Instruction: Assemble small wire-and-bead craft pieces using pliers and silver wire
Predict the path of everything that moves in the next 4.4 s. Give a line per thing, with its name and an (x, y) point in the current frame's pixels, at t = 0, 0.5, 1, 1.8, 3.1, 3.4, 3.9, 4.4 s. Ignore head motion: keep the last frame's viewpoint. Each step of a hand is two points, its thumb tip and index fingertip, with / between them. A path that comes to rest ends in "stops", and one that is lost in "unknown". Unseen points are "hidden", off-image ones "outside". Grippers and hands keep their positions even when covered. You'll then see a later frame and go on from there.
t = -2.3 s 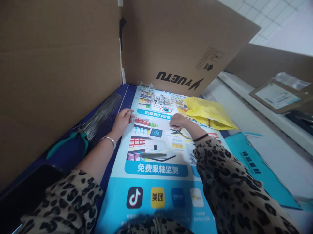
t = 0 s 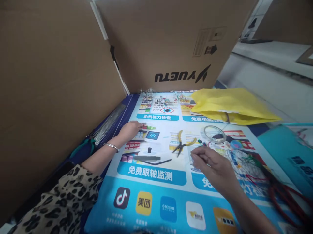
thin bundle of short wires: (144, 126) (128, 121) (142, 124) (137, 142) (137, 142) (143, 144) (145, 145) (133, 136)
single thin silver wire: (188, 155) hidden hidden (186, 155) (169, 153) (150, 142) (153, 143) (161, 143)
left hand: (143, 128)/(145, 128) (130, 122)/(132, 121) (138, 126)/(139, 128) (133, 138)/(135, 136) (137, 145)/(140, 146) (140, 150)/(146, 149) (138, 151)/(144, 149) (128, 140)/(133, 138)

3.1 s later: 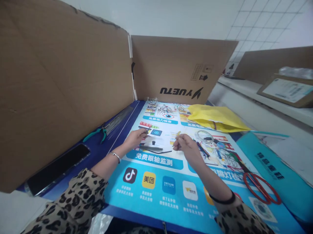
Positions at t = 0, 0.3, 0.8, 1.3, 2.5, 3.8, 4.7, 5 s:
thick bundle of short wires: (152, 149) (152, 149) (152, 149) (152, 149) (152, 149) (153, 149) (150, 135) (148, 140)
thin bundle of short wires: (146, 132) (151, 135) (151, 136) (141, 129) (127, 130) (118, 139) stops
single thin silver wire: (174, 138) (159, 131) (161, 132) (167, 133) (163, 144) (167, 138) stops
left hand: (146, 135)/(148, 136) (148, 139)/(152, 139) (146, 141)/(150, 140) (137, 132)/(140, 132) (123, 134)/(126, 133) (145, 149)/(148, 145) (150, 138)/(152, 138) (150, 140)/(152, 142)
right hand: (179, 137)/(176, 140) (159, 132)/(160, 134) (162, 131)/(162, 134) (166, 139)/(166, 144) (162, 149)/(164, 155) (165, 144)/(166, 149) stops

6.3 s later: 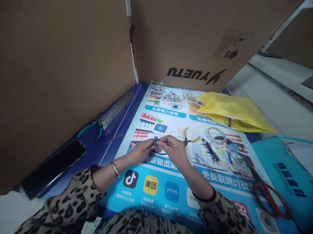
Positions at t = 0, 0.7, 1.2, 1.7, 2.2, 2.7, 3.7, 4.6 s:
thick bundle of short wires: (156, 142) (154, 141) (152, 150) stops
single thin silver wire: (160, 138) (172, 138) (178, 128) (165, 132) (167, 128) (170, 136) (148, 112) (169, 117)
left hand: (156, 146)/(159, 148) (148, 146)/(153, 145) (143, 152)/(150, 148) (115, 142)/(116, 143) (107, 138)/(108, 140) (105, 138)/(108, 139) (137, 99)/(139, 102) (153, 117)/(158, 117)
right hand: (158, 142)/(159, 143) (181, 134)/(181, 136) (172, 138)/(172, 140) (160, 148)/(160, 152) (161, 147)/(163, 151) (178, 135)/(174, 135) (160, 118)/(159, 121) (181, 123)/(179, 125)

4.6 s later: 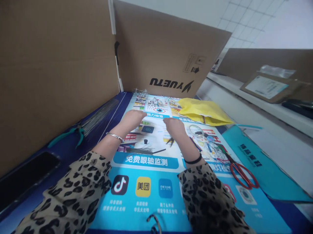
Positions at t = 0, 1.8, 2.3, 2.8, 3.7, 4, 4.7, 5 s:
yellow-handled pliers: (171, 140) (171, 140) (171, 140) (171, 140) (173, 136) (168, 132) (170, 123) (168, 131)
single thin silver wire: (156, 118) (164, 122) (164, 120) (176, 117) (161, 123) (159, 120) (156, 114) (158, 117)
left hand: (140, 118)/(144, 118) (155, 126)/(153, 125) unknown
right hand: (166, 122)/(165, 124) (176, 123)/(173, 122) (174, 122)/(171, 120) unknown

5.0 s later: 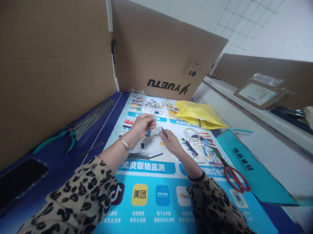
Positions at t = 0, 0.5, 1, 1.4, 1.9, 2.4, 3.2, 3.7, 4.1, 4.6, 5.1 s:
yellow-handled pliers: (165, 135) (172, 133) (171, 134) (171, 134) (171, 133) (170, 135) (170, 141) (167, 136) (166, 137) (165, 142) (165, 143)
single thin silver wire: (156, 121) (160, 130) (160, 132) (160, 132) (161, 131) (159, 130) (160, 135) (158, 131) (157, 131) (166, 134) (178, 146)
left hand: (155, 116)/(153, 117) (160, 122)/(157, 125) (163, 124)/(159, 126) (163, 125)/(159, 128) (164, 126)/(160, 128) (162, 123)/(160, 125) (164, 128)/(162, 129) (162, 125)/(160, 126) (161, 120)/(158, 123) (170, 131)/(166, 133) (180, 147)/(174, 149)
right hand: (161, 134)/(160, 135) (173, 130)/(174, 129) (172, 129)/(175, 130) (171, 129)/(174, 129) (172, 130)/(174, 130) (170, 133)/(172, 135) (164, 143)/(173, 147) (164, 137)/(170, 140) (162, 139)/(171, 137) (166, 135)/(166, 134) (188, 126)/(184, 121)

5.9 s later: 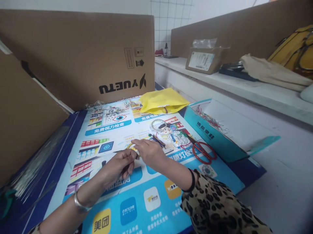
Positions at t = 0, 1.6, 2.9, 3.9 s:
single thin silver wire: (136, 154) (142, 148) (140, 144) (140, 142)
left hand: (137, 153)/(135, 160) (140, 146)/(140, 151) (139, 146)/(140, 150) (140, 144)/(140, 147)
right hand: (136, 148)/(131, 142) (168, 125)/(164, 127) (158, 134)/(158, 135) (169, 125)/(167, 127)

